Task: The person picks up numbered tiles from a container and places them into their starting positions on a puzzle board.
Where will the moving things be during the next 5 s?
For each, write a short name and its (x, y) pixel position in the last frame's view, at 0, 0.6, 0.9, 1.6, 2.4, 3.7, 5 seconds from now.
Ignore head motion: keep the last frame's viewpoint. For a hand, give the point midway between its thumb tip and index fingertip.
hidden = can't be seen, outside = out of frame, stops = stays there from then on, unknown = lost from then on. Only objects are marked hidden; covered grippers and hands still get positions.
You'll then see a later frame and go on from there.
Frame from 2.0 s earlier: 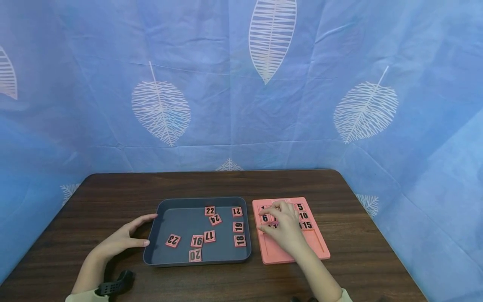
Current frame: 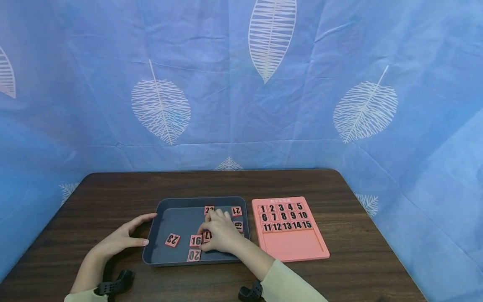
pink number 16 tile: (195, 241) (198, 237) (206, 234) (239, 233) (269, 236) (269, 235) hidden
right hand: (204, 242) (205, 238) (213, 235) (247, 234) (276, 236) (268, 233) (218, 231)

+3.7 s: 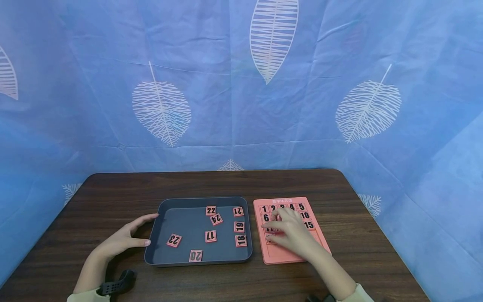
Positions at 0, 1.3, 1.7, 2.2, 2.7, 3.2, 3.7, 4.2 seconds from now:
pink number 17 tile: (211, 237) (211, 237) (211, 237) (209, 240) (210, 238) (219, 232) (239, 228) (263, 229)
right hand: (270, 234) (220, 232) (215, 235) (214, 238) (218, 236) (228, 232) (248, 231) (271, 233)

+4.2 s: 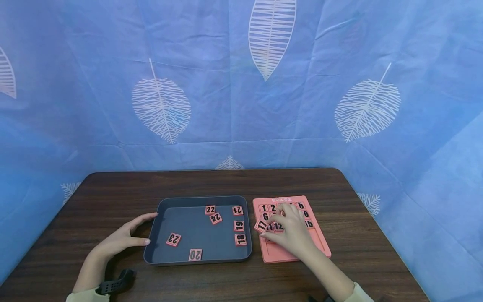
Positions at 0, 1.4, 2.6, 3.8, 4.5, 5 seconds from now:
pink number 17 tile: (262, 226) (284, 237) hidden (281, 236) stops
pink number 18 tile: (241, 240) (241, 240) (241, 240) (240, 239) (238, 236) (248, 228)
right hand: (269, 231) (290, 245) (260, 236) (244, 241) (243, 237) (251, 230)

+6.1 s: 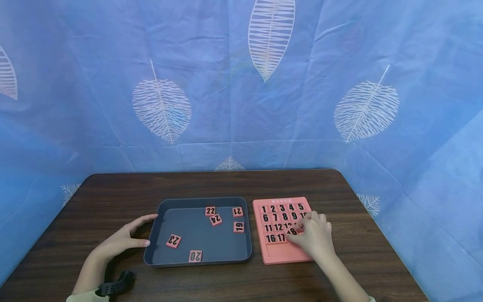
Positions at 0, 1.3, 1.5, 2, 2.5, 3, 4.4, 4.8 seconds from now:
pink number 19 tile: (239, 227) (239, 227) (239, 227) (239, 227) (239, 227) (239, 227) (237, 224) (246, 219)
right hand: (297, 234) (301, 239) (302, 236) (287, 221) (255, 223) (245, 225) (244, 228) (253, 224)

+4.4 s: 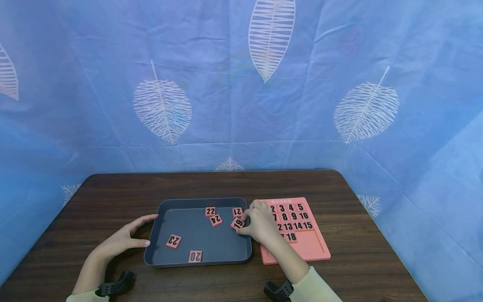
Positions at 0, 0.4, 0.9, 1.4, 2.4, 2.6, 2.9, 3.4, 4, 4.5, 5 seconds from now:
pink number 19 tile: (237, 224) (245, 219) (267, 221) (287, 225) (304, 235) stops
right hand: (244, 228) (253, 224) (273, 224) (293, 230) (312, 242) (312, 243) (310, 242) (302, 230) (254, 230) (221, 242) (203, 251)

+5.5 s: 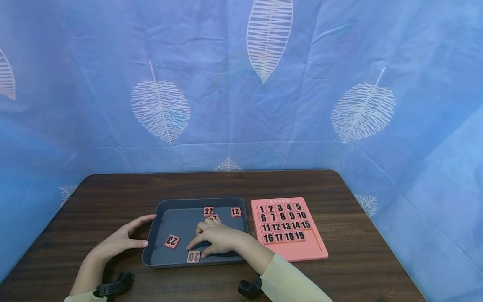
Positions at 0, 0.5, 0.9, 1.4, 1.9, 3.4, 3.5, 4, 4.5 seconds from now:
pink number 20 tile: (194, 257) (195, 256) (201, 251) (214, 237) (236, 233) (304, 231) (307, 232) stops
right hand: (200, 254) (201, 255) (207, 250) (222, 239) (244, 236) (310, 238) (313, 238) (317, 242) (318, 239)

